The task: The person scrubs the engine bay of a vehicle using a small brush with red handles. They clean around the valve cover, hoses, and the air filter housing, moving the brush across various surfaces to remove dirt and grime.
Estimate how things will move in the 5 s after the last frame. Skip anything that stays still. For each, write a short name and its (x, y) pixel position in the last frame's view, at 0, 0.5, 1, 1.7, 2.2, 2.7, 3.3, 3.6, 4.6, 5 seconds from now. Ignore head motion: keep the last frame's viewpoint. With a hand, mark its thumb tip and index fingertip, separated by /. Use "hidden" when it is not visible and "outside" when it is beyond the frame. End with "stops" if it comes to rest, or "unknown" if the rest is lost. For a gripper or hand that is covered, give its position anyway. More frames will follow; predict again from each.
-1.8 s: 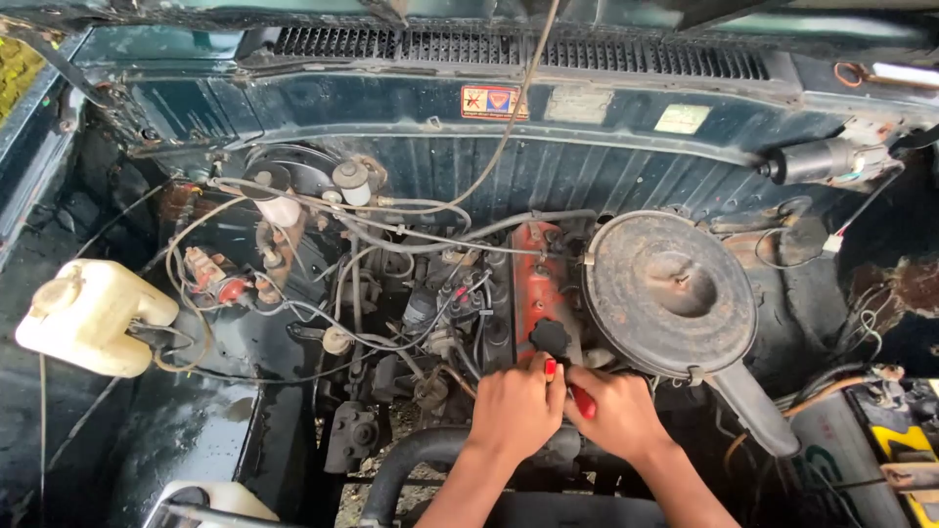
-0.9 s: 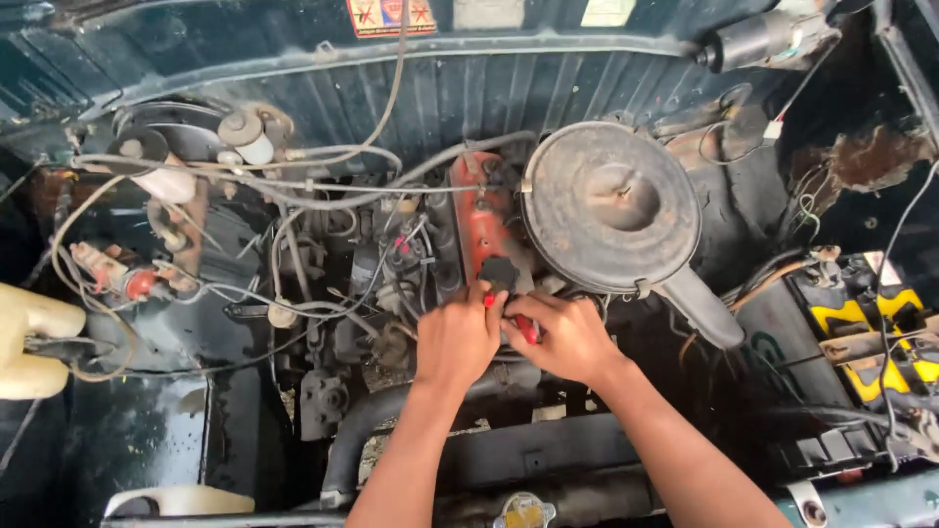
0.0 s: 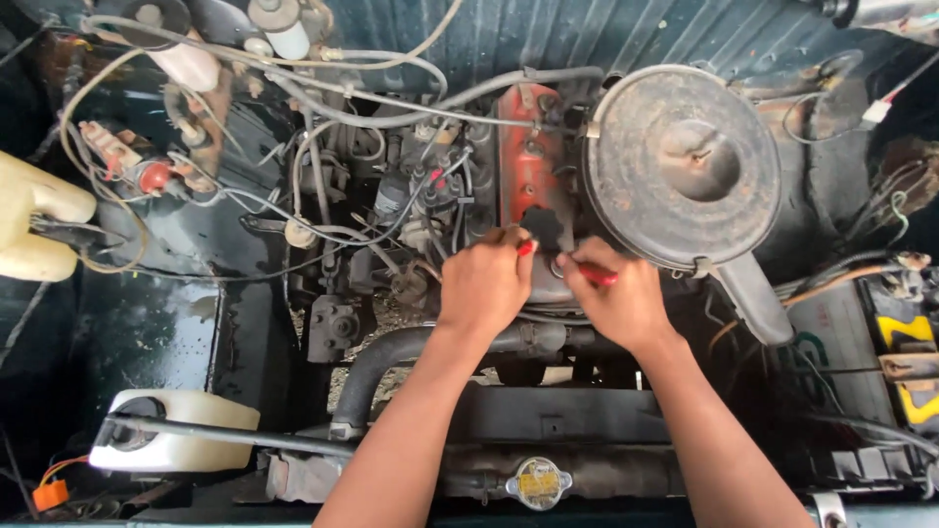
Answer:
paintbrush with red-tipped yellow handle and pale bristles: (527, 246) (528, 248) (532, 251) (532, 252) (528, 261) (538, 245) (550, 287) (544, 274) (543, 272) (513, 248)
red plastic scrub brush with dark bristles: (590, 273) (582, 278) (601, 267) (607, 278) (601, 284) (613, 267) stops
left hand: (528, 249)/(522, 242) (525, 253)/(518, 242) (527, 255)/(522, 243) (537, 251)/(537, 250) (533, 263)/(538, 263) (543, 254)/(555, 248) (547, 285)/(565, 292) (530, 295)/(535, 297) (539, 285)/(544, 284) (522, 254)/(528, 253)
right hand: (559, 267)/(566, 261) (559, 280)/(561, 271) (564, 264)/(568, 256) (578, 266)/(579, 276) (571, 270)/(568, 292) (591, 260)/(587, 265) (582, 250)/(583, 256) (584, 248)/(588, 258) (574, 257)/(577, 254) (586, 245)/(581, 253)

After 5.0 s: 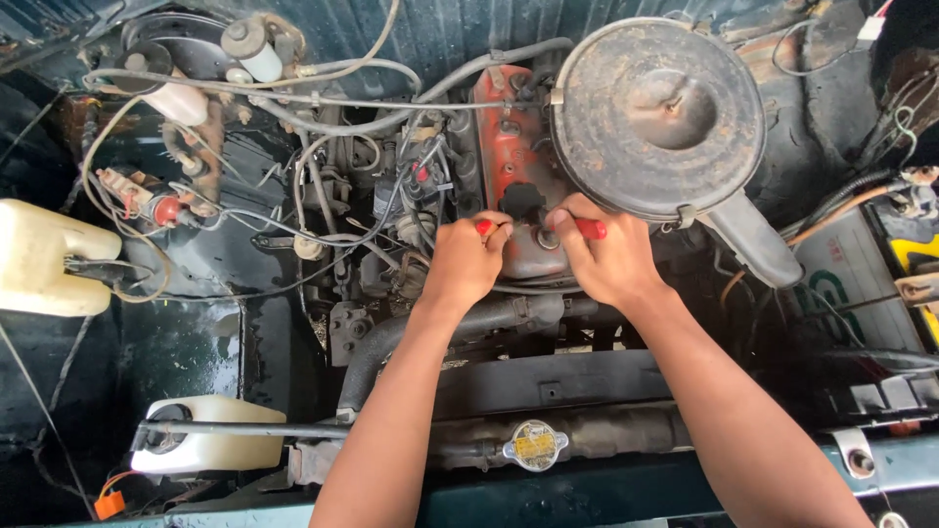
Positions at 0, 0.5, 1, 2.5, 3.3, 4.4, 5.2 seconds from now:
paintbrush with red-tipped yellow handle and pale bristles: (496, 227) (435, 184) (416, 215) (410, 193) (428, 186) (441, 193) (446, 188)
red plastic scrub brush with dark bristles: (582, 227) (583, 228) (579, 232) (584, 236) (490, 237) (493, 256) (492, 250)
left hand: (505, 231)/(512, 230) (442, 183)/(449, 169) (437, 215)/(443, 220) (414, 189)/(420, 194) (435, 188)/(439, 181) (450, 192)/(450, 189) (455, 188)/(456, 189)
right hand: (557, 211)/(557, 220) (568, 230)/(574, 249) (560, 226)/(574, 250) (560, 224)/(567, 249) (471, 230)/(460, 246) (482, 254)/(474, 252) (476, 250)/(472, 245)

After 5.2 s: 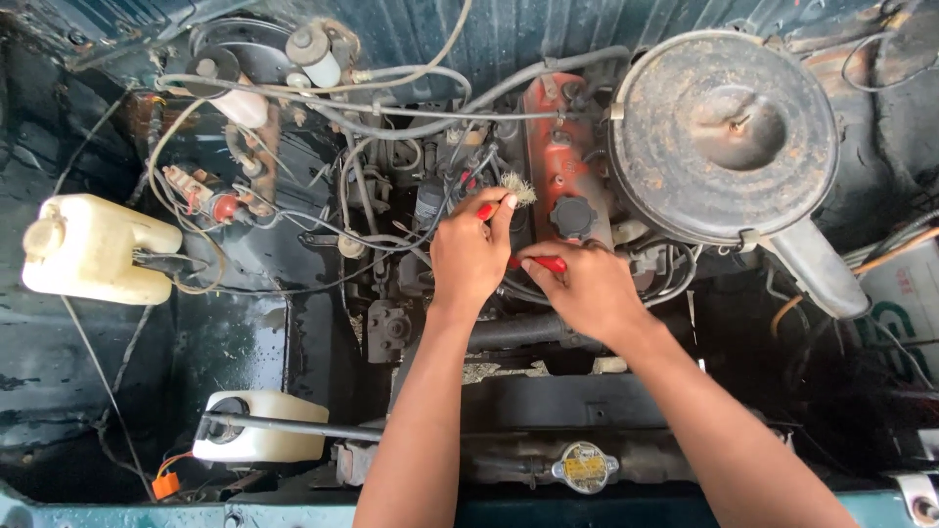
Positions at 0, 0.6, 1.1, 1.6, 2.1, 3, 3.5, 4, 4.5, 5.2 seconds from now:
red plastic scrub brush with dark bristles: (543, 264) (564, 244) (567, 241) (556, 267) (551, 272) (547, 266) (543, 261) (546, 274) (534, 287) (531, 285)
right hand: (528, 263)/(522, 257) (556, 247)/(540, 246) (558, 241)/(542, 244) (551, 265)/(545, 267) (542, 270)/(538, 275) (534, 259)/(533, 258) (529, 257)/(525, 260) (522, 256)/(525, 265) (513, 272)/(522, 281) (516, 271)/(531, 286)

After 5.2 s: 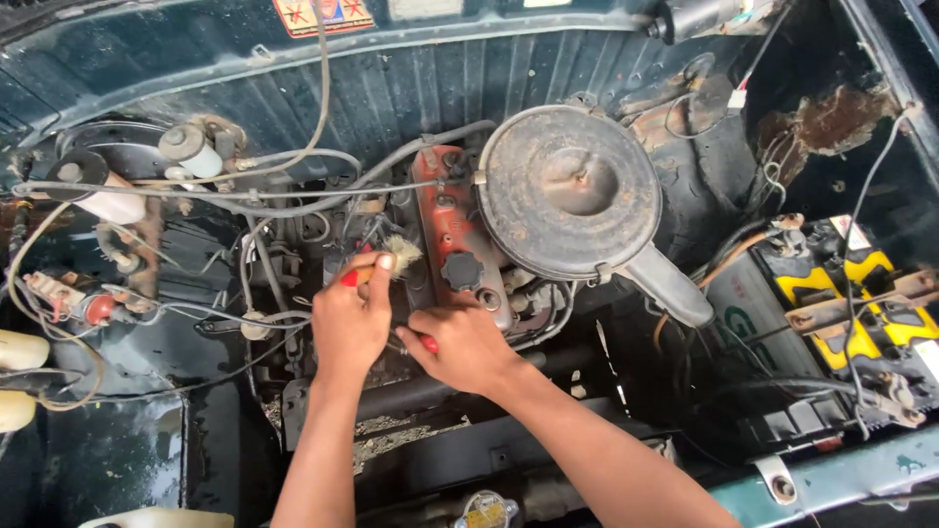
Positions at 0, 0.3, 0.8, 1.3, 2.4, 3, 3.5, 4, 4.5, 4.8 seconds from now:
paintbrush with red-tipped yellow handle and pale bristles: (376, 267) (381, 294) (380, 305) (366, 300) (343, 297) (338, 295) (354, 298) stops
red plastic scrub brush with dark bristles: (423, 342) (422, 345) (417, 330) (433, 310) (422, 324) (416, 321) (408, 359) (439, 310) (425, 322) (418, 322)
left hand: (389, 263)/(396, 262) (390, 298)/(396, 293) (388, 310)/(390, 295) (377, 303)/(385, 295) (348, 292)/(358, 287) (342, 293)/(348, 289) (363, 300)/(358, 295) stops
right hand: (405, 330)/(423, 343) (402, 331)/(415, 329) (402, 335)/(402, 318) (418, 309)/(429, 333) (402, 324)/(403, 324) (401, 327)/(387, 328) (397, 366)/(395, 365) (419, 318)/(431, 324) (405, 327)/(418, 345) (402, 317)/(397, 333)

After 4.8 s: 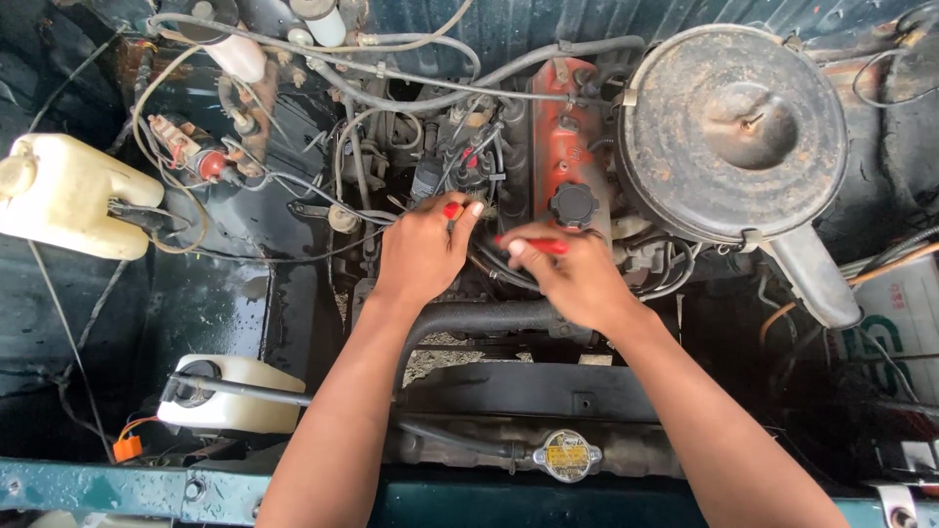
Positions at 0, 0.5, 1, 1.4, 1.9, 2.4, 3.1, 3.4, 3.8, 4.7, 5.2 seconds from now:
paintbrush with red-tipped yellow handle and pale bristles: (464, 210) (467, 215) (476, 228) (470, 220) (467, 217) (465, 212) (469, 218) stops
red plastic scrub brush with dark bristles: (531, 245) (530, 257) (534, 256) (535, 250) (553, 246) (528, 265) (505, 295) (511, 277) (507, 283) (556, 239) (558, 240)
left hand: (475, 209)/(467, 207) (484, 212)/(471, 208) (493, 225)/(472, 232) (483, 225)/(465, 228) (482, 221)/(461, 225) (478, 219)/(462, 213) (488, 227)/(472, 222) stops
right hand: (517, 235)/(504, 252) (514, 252)/(526, 267) (515, 257)/(538, 277) (519, 256)/(537, 267) (527, 244)/(535, 256) (500, 252)/(503, 263) (498, 283)/(495, 287) (496, 276)/(500, 280) (494, 275)/(502, 287) (533, 228)/(517, 253) (538, 225)/(536, 267)

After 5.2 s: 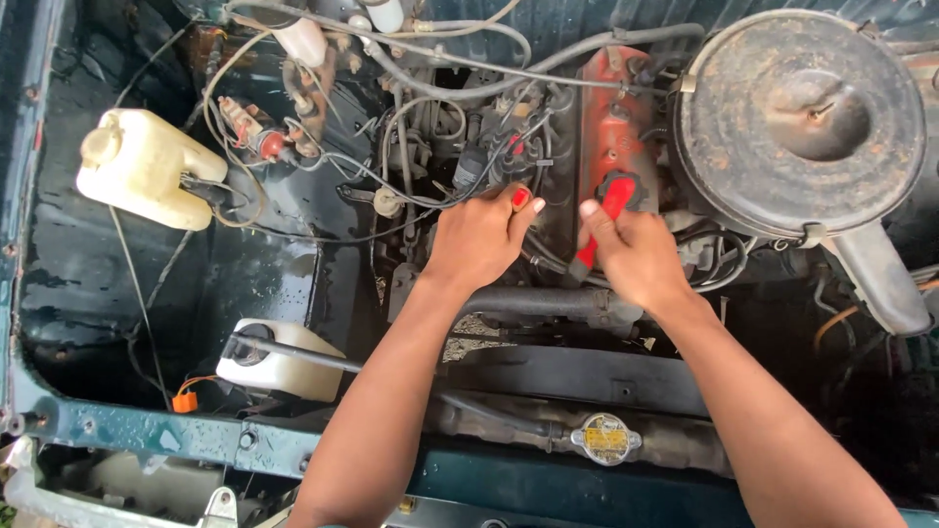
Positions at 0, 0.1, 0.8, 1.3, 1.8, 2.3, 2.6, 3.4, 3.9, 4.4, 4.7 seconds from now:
paintbrush with red-tipped yellow handle and pale bristles: (519, 199) (518, 195) (471, 192) (487, 222) (484, 226) (457, 221) (459, 216) (477, 206) (483, 219) stops
red plastic scrub brush with dark bristles: (603, 223) (611, 210) (589, 221) (575, 225) (567, 229) (561, 234) (557, 233) (550, 244) (550, 246) stops
left hand: (532, 205)/(519, 200) (535, 200)/(520, 195) (482, 200)/(466, 208) (509, 220)/(504, 220) (498, 227)/(501, 224) (474, 226)/(453, 231) (467, 214)/(462, 222) (487, 209)/(473, 211) (493, 233)/(486, 233) (479, 238)/(470, 250) (479, 228)/(477, 240)
right hand: (584, 207)/(578, 251) (589, 197)/(564, 224) (569, 212)/(591, 250) (554, 224)/(583, 259) (553, 228)/(566, 242) (546, 236)/(561, 247) (548, 240)/(557, 247) (539, 244)/(555, 260) (538, 248)/(550, 261) (543, 255)/(557, 272) (538, 254)/(557, 271)

